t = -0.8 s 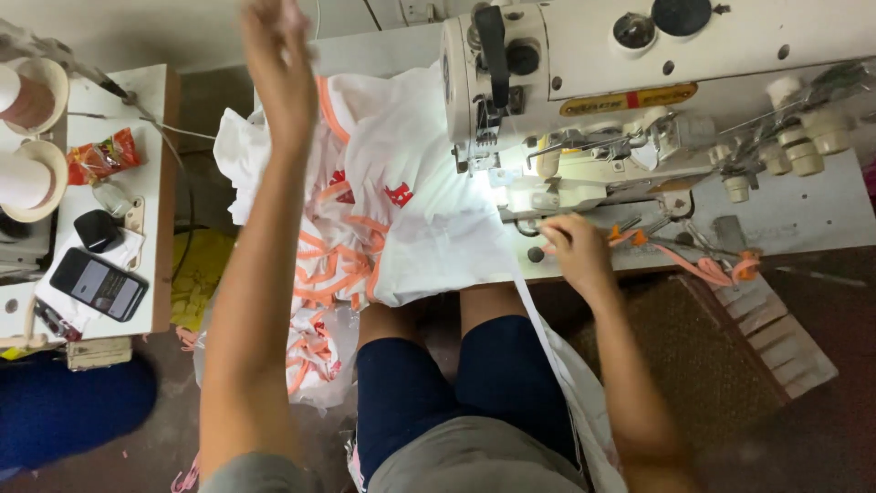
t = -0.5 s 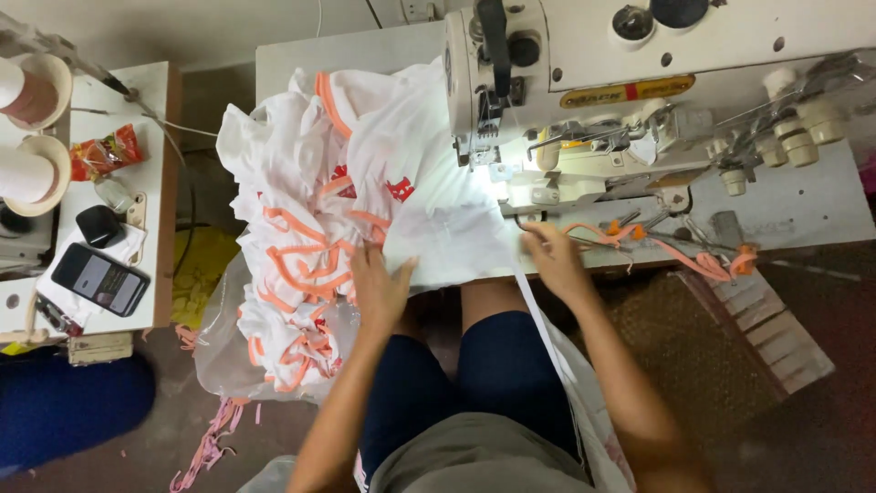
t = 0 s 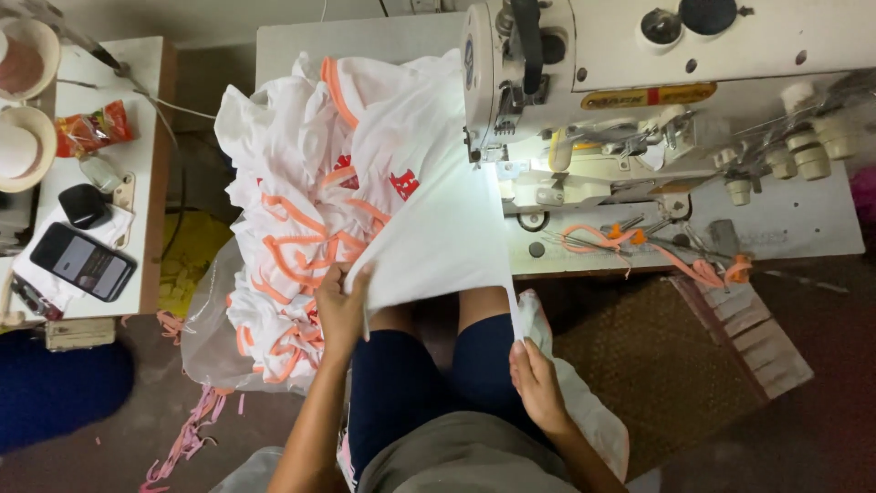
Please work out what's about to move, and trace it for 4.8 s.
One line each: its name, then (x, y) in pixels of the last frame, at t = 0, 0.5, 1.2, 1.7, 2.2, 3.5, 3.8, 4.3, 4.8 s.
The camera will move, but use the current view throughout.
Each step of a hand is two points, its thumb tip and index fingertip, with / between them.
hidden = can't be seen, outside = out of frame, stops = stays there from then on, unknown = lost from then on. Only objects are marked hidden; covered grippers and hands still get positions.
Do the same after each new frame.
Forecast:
white garment with orange trim: (418, 185) (409, 153) (391, 142) (374, 108) stops
white garment with orange trim: (578, 397) (565, 377) (531, 332) (451, 335) (442, 271) (440, 233) (435, 222) (430, 202) (431, 193)
left hand: (369, 265)/(362, 272) (346, 197)/(341, 206) (342, 159)/(330, 155) (416, 206)/(453, 264) (427, 196)/(425, 203) (439, 140)/(418, 140) (438, 100)/(415, 103) (379, 56)/(365, 59) (388, 213)/(384, 209)
right hand: (519, 341)/(511, 367) (499, 283)/(490, 307) (533, 344)/(538, 328) (420, 459)/(390, 402) (510, 266)/(506, 262) (490, 259)/(488, 282) (490, 281)/(476, 289) (484, 229)/(486, 253) (495, 235)/(480, 254)

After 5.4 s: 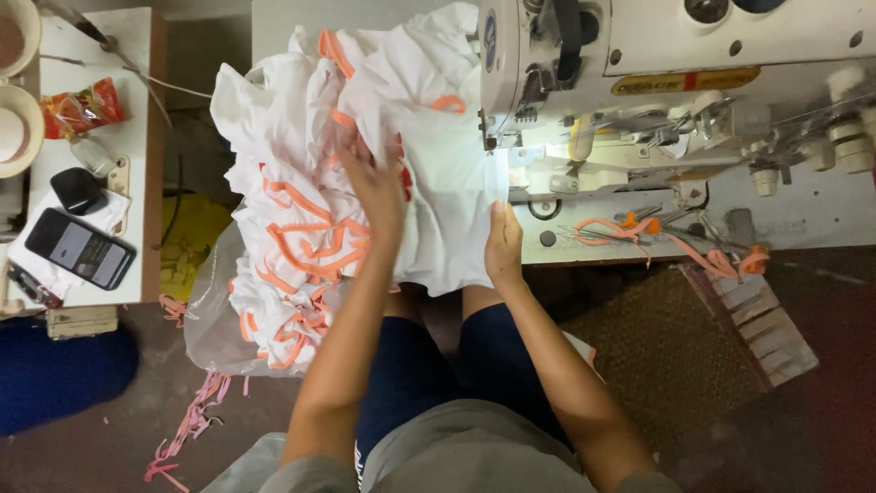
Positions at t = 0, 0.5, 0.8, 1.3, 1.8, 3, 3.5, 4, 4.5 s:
white garment with orange trim: (438, 171) (440, 174) (440, 156) (428, 122) (334, 151) (296, 156) stops
white garment with orange trim: hidden (576, 361) (576, 361) (595, 370) (549, 315) (464, 262) (459, 254) (452, 232) (442, 208)
left hand: (401, 151)/(363, 138) (398, 223)/(392, 225) (394, 182)/(388, 184) (428, 99)/(368, 51) (369, 150)/(314, 117) (442, 175)/(443, 184) (454, 174)/(433, 174) (448, 107)/(424, 116) (437, 20)/(414, 33)
right hand: (501, 206)/(482, 217) (510, 245)/(490, 268) (512, 261)/(500, 290) (524, 220)/(505, 222) (557, 309)/(559, 302) (519, 243)/(510, 253) (511, 266)/(501, 288) (507, 269)/(504, 293) (499, 254)/(497, 278)

